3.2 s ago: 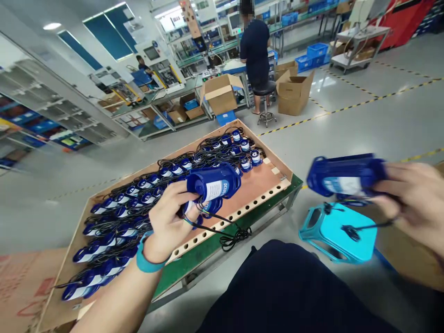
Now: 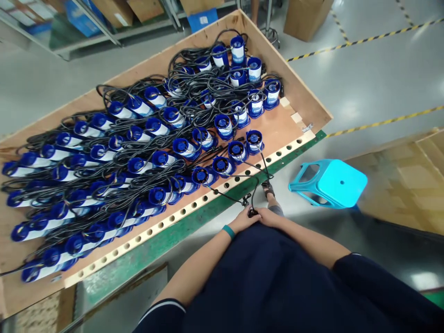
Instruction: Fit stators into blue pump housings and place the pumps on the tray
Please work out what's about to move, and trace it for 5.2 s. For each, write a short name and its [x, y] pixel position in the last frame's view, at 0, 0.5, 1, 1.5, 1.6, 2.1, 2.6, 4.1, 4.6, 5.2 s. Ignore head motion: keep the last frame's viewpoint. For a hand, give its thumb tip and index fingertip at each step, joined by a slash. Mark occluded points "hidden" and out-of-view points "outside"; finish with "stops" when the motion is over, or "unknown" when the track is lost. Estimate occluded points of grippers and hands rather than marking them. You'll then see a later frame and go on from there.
left hand: [260, 217]/[254, 208] [257, 205]/[251, 203] [264, 212]/[256, 212] [265, 194]/[252, 196] [259, 181]/[247, 183] [259, 188]/[259, 170] [225, 161]/[214, 148] [220, 154]/[208, 147] [233, 180]/[228, 168] [247, 204]/[246, 193]
right hand: [255, 216]/[254, 214] [256, 211]/[255, 209] [268, 228]/[270, 222] unknown

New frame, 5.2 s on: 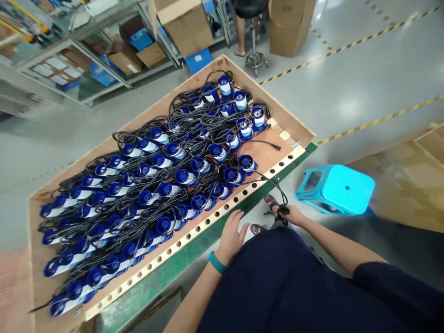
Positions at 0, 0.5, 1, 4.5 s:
left hand: [246, 223]/[244, 213] [268, 204]/[266, 191] [249, 168]/[234, 154] [382, 229]/[364, 215]
right hand: [280, 212]/[280, 211] [293, 187]/[292, 182] [229, 157]/[221, 151] outside

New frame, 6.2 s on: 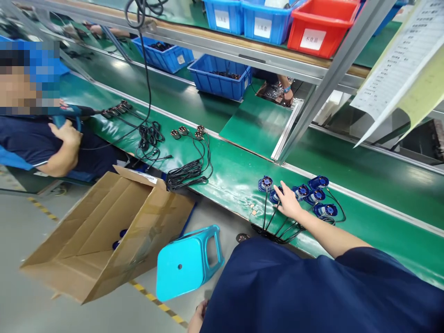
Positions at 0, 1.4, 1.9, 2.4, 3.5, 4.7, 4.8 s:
blue pump unit with black cord: [271, 191] [177, 295] hidden hidden outside stops
right hand: [277, 204]/[274, 186] [201, 279]/[201, 273] unknown

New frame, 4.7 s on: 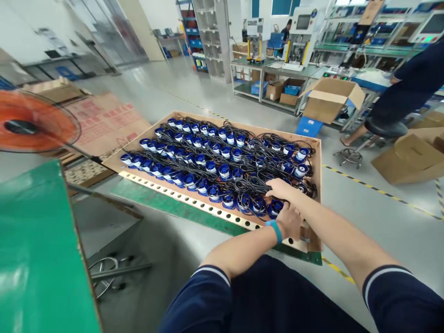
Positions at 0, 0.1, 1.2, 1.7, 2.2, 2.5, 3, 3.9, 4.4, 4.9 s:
left hand: [299, 221]/[302, 212] [294, 217]/[294, 209] [237, 244]/[235, 234] outside unknown

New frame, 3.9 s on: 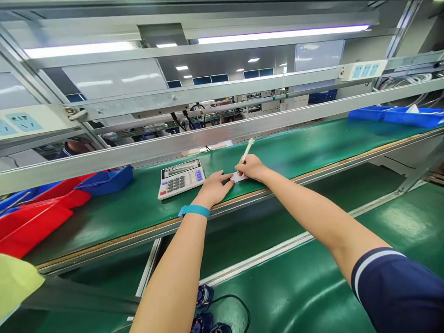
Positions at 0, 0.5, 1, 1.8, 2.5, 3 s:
cream-colored pen: [245, 154] [244, 157] [244, 157] [247, 154] [244, 173] [244, 172]

